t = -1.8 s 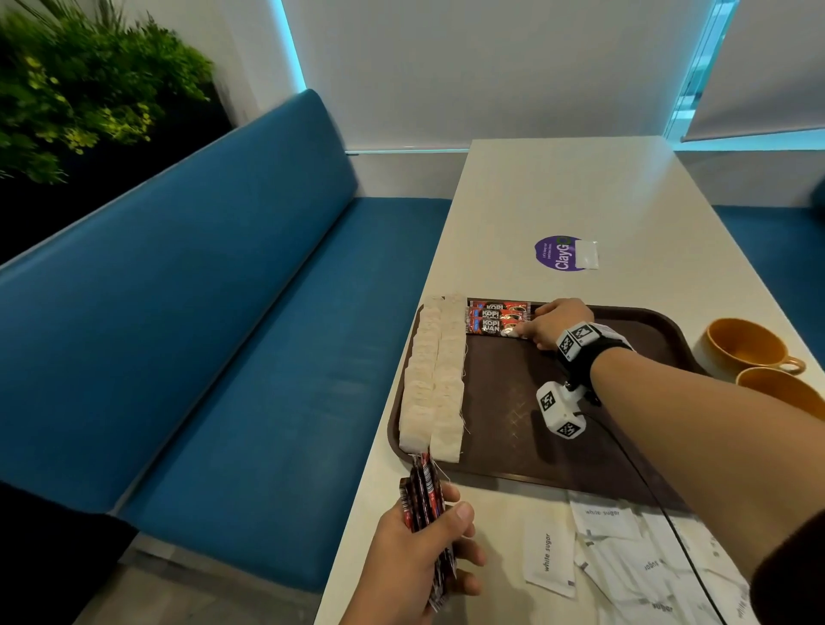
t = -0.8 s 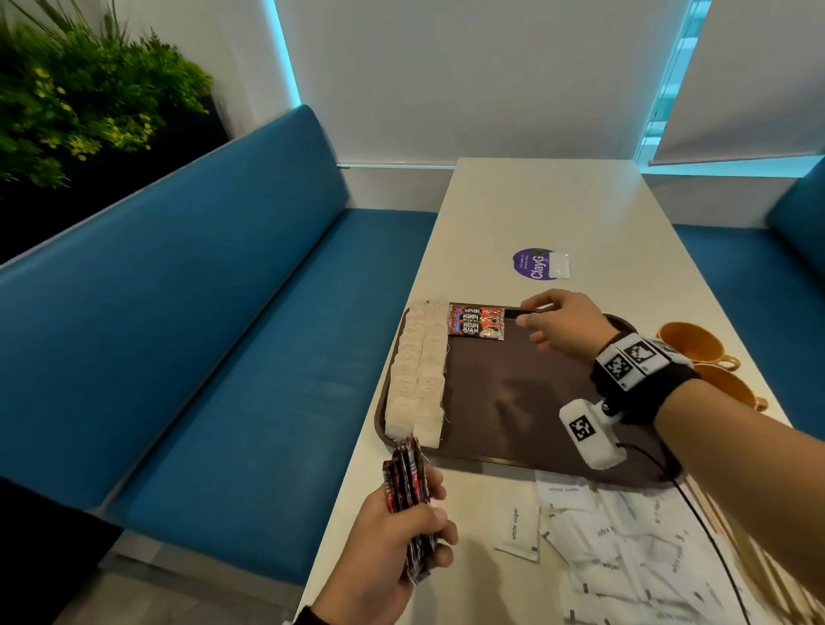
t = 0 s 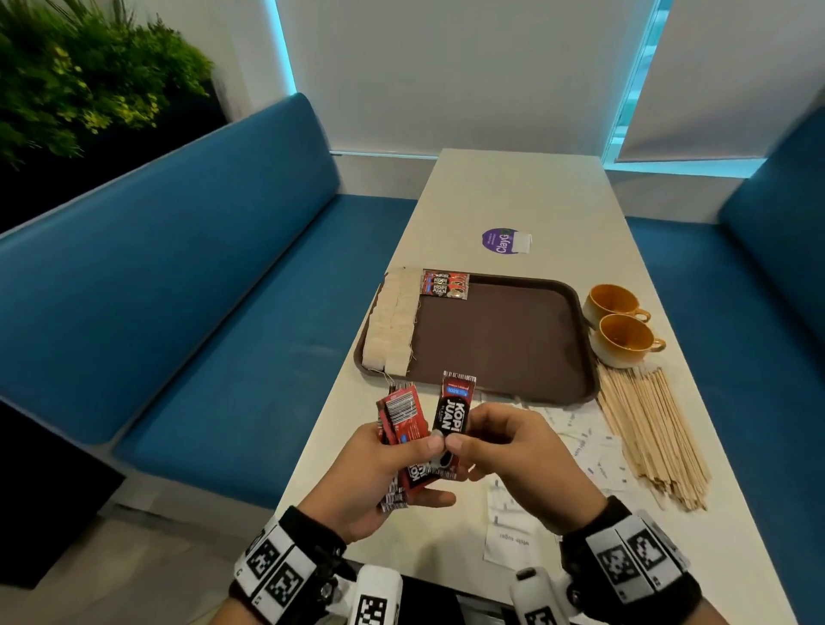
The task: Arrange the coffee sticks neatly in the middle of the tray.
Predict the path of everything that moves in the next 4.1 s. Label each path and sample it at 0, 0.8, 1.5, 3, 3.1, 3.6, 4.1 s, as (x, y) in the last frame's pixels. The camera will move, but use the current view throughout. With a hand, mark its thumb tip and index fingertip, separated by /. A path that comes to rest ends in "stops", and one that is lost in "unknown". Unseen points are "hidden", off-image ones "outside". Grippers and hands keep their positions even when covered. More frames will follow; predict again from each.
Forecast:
bunch of red and black coffee sticks: (404, 442) (387, 428) (378, 389) (381, 392) stops
Kopi Juan coffee stick: (451, 417) (458, 417) (452, 322) (441, 296) stops
left hand: (445, 441)/(456, 438) (433, 431)/(420, 414) (395, 390)/(398, 376) (400, 386)/(410, 373) (399, 386)/(409, 373) (399, 387)/(408, 375) (405, 393)/(420, 385)
right hand: (451, 441)/(453, 436) (486, 425)/(502, 408) (480, 330)/(481, 321) (449, 298)/(460, 294) (452, 300)/(460, 293) (456, 302)/(462, 292) (469, 306)/(469, 303)

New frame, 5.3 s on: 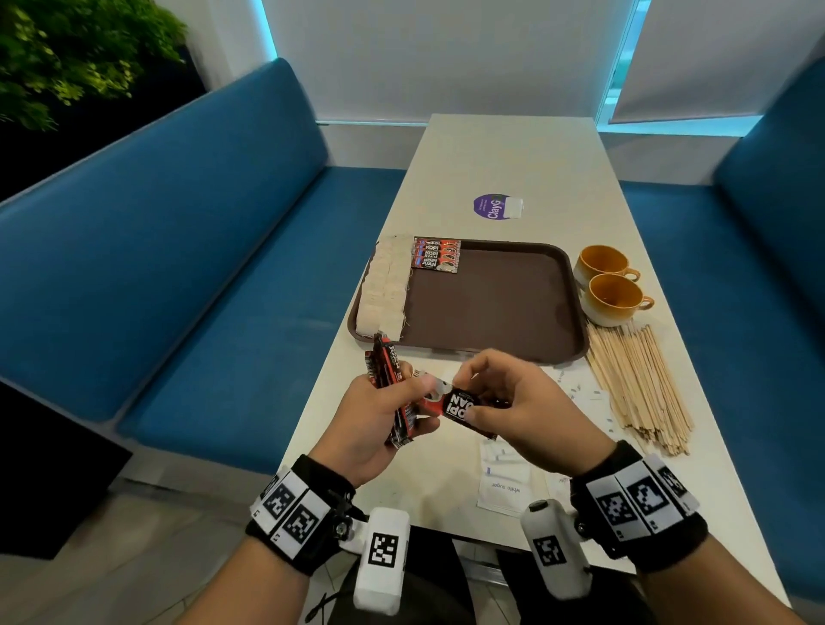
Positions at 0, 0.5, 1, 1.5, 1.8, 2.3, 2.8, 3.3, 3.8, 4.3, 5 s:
bunch of red and black coffee sticks: (391, 390) (405, 401) (380, 384) (375, 368) (369, 342) (367, 353) (370, 353) (370, 357) (364, 363) (387, 396) (382, 398)
Kopi Juan coffee stick: (459, 405) (485, 399) (450, 384) (439, 353) (435, 320) (436, 269) stops
Kopi Juan coffee stick: hidden hidden hidden hidden hidden hidden hidden hidden (380, 354) (433, 380) (435, 389)
left hand: (431, 375)/(422, 380) (448, 383)/(443, 400) (422, 390)/(401, 377) (416, 373)/(394, 360) (402, 325)/(385, 332) (393, 346)/(386, 340) (394, 344)/(388, 340) (393, 349)/(390, 345) (386, 364)/(403, 342) (428, 396)/(433, 393) (426, 389)/(417, 392)
right hand: (466, 413)/(459, 390) (485, 383)/(484, 351) (473, 386)/(483, 361) (476, 354)/(473, 349) (469, 325)/(467, 316) (457, 278)/(458, 266) (447, 272)/(451, 267) (450, 271)/(451, 266) (432, 277)/(431, 274) (441, 385)/(439, 382) (480, 413)/(433, 380)

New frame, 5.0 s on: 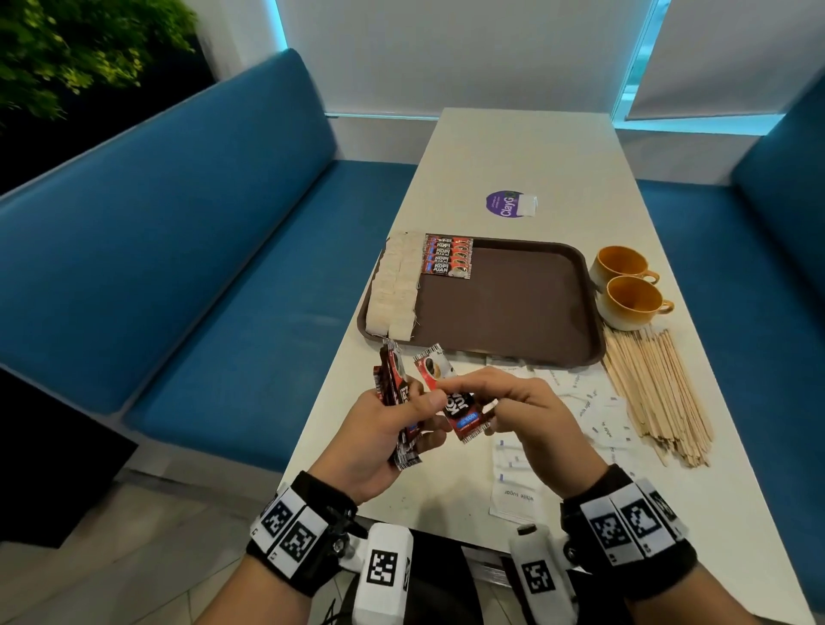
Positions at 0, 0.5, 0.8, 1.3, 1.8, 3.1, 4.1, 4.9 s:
bunch of red and black coffee sticks: (396, 402) (405, 402) (377, 381) (373, 382) (390, 361) (387, 370) (388, 390) (394, 400)
Kopi Juan coffee stick: (451, 394) (475, 377) (452, 375) (453, 373) (463, 317) (443, 276) stops
Kopi Juan coffee stick: hidden hidden hidden hidden hidden hidden (413, 371) (465, 391)
left hand: (442, 395)/(431, 396) (454, 416)/(425, 404) (423, 373)/(397, 375) (420, 377)/(393, 373) (414, 345)/(418, 349) (408, 356)/(415, 354) (417, 401)/(441, 379) (435, 391)/(426, 387)
right hand: (498, 422)/(449, 385) (463, 402)/(485, 331) (491, 370)/(477, 373) (490, 377)/(491, 358) (491, 336)/(498, 320) (453, 280)/(463, 269) (455, 320)/(455, 311) (497, 397)/(512, 376)

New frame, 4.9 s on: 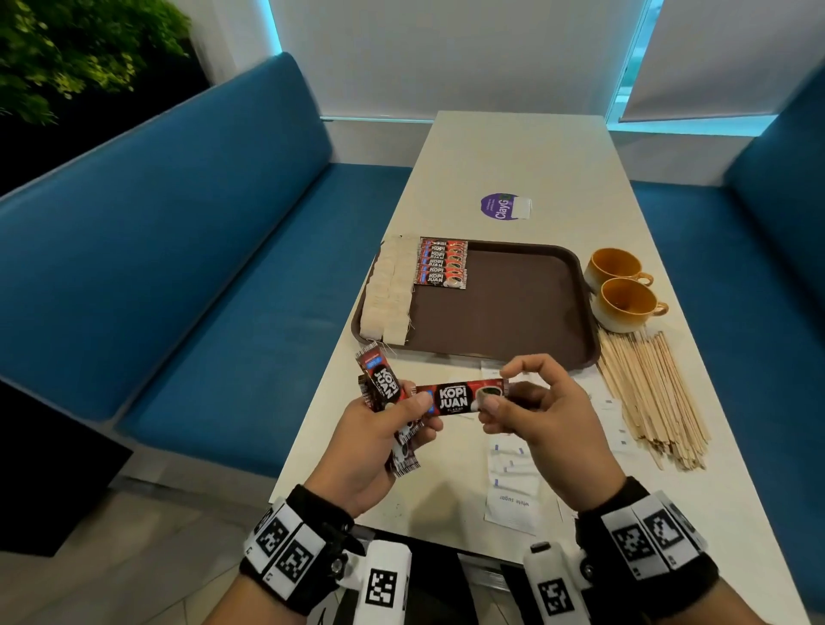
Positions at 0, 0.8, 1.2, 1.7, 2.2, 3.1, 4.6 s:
bunch of red and black coffee sticks: (387, 406) (382, 394) (383, 401) (381, 387) (384, 383) (386, 389) (393, 395)
Kopi Juan coffee stick: (458, 397) (457, 358) (451, 272) (437, 283) stops
Kopi Juan coffee stick: hidden hidden hidden hidden hidden (415, 371) (453, 397)
left hand: (428, 397)/(419, 393) (403, 386)/(413, 373) (393, 377)/(405, 363) (396, 373)/(405, 349) (398, 373)/(410, 344) (418, 381)/(430, 376) (438, 395)/(434, 397)
right hand: (491, 402)/(505, 381) (492, 369)/(497, 351) (478, 282)/(483, 272) (458, 287)/(461, 282) (443, 292)/(455, 284) (457, 294)/(456, 291) (495, 393)/(492, 386)

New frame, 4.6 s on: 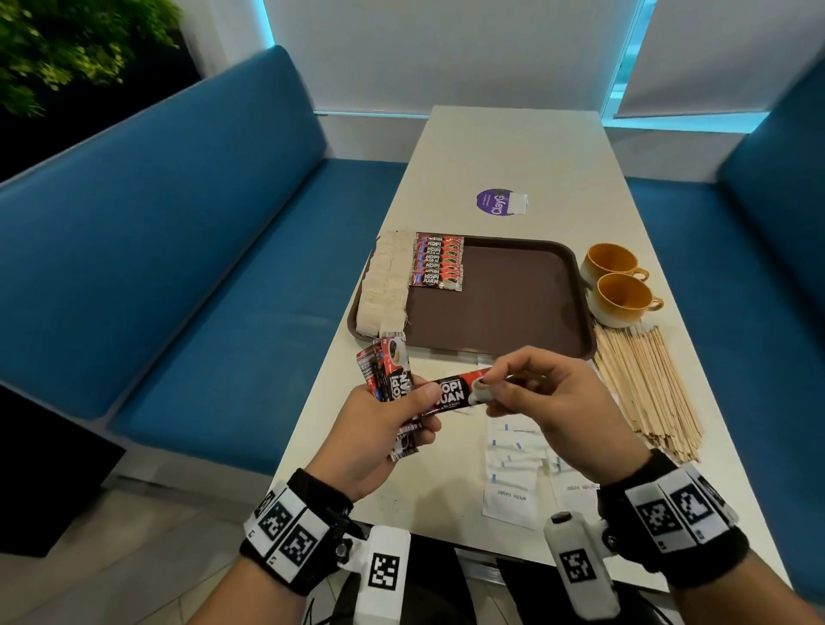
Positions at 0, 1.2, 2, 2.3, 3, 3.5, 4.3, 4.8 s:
bunch of red and black coffee sticks: (391, 390) (375, 390) (365, 387) (364, 388) (398, 388) (382, 394) (391, 410) (373, 376)
Kopi Juan coffee stick: (451, 392) (435, 282) (433, 288) stops
Kopi Juan coffee stick: hidden hidden hidden hidden (452, 389) (459, 394) (478, 366) (459, 331)
left hand: (436, 390)/(432, 392) (396, 390)/(410, 371) (386, 384)/(400, 364) (384, 387)/(401, 367) (437, 398)/(444, 392) (421, 384)/(424, 385) (402, 367)/(418, 376) (390, 380)/(376, 336)
right hand: (493, 387)/(491, 381) (457, 292)/(456, 278) (455, 293)/(457, 282) (452, 283)/(460, 277) (481, 368)/(479, 342) (497, 403)/(511, 398) (523, 380)/(522, 354) (497, 347)/(496, 327)

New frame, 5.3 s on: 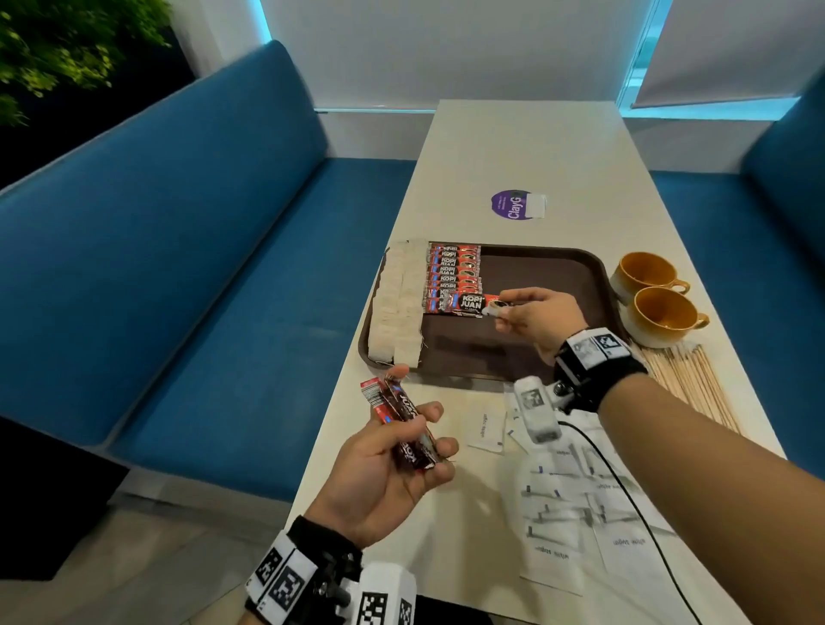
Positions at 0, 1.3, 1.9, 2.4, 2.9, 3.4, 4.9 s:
bunch of red and black coffee sticks: (402, 421) (397, 430) (410, 432) (435, 450) (420, 440) (398, 433) (383, 429)
Kopi Juan coffee stick: (473, 304) (449, 316) stops
Kopi Juan coffee stick: hidden hidden (453, 422) (509, 444) (511, 453) (499, 446) (450, 325)
left hand: (426, 421)/(420, 370) (418, 446)/(423, 377) (454, 443)/(468, 421) (494, 469)/(468, 475) (460, 426)/(478, 446) (463, 455)/(422, 459) (399, 445)/(422, 414)
right hand: (501, 317)/(500, 304) (472, 326)/(476, 311) (480, 362)/(478, 358) (509, 461)/(501, 450) (524, 469)/(526, 438) (548, 436)/(548, 425) (475, 334)/(478, 327)

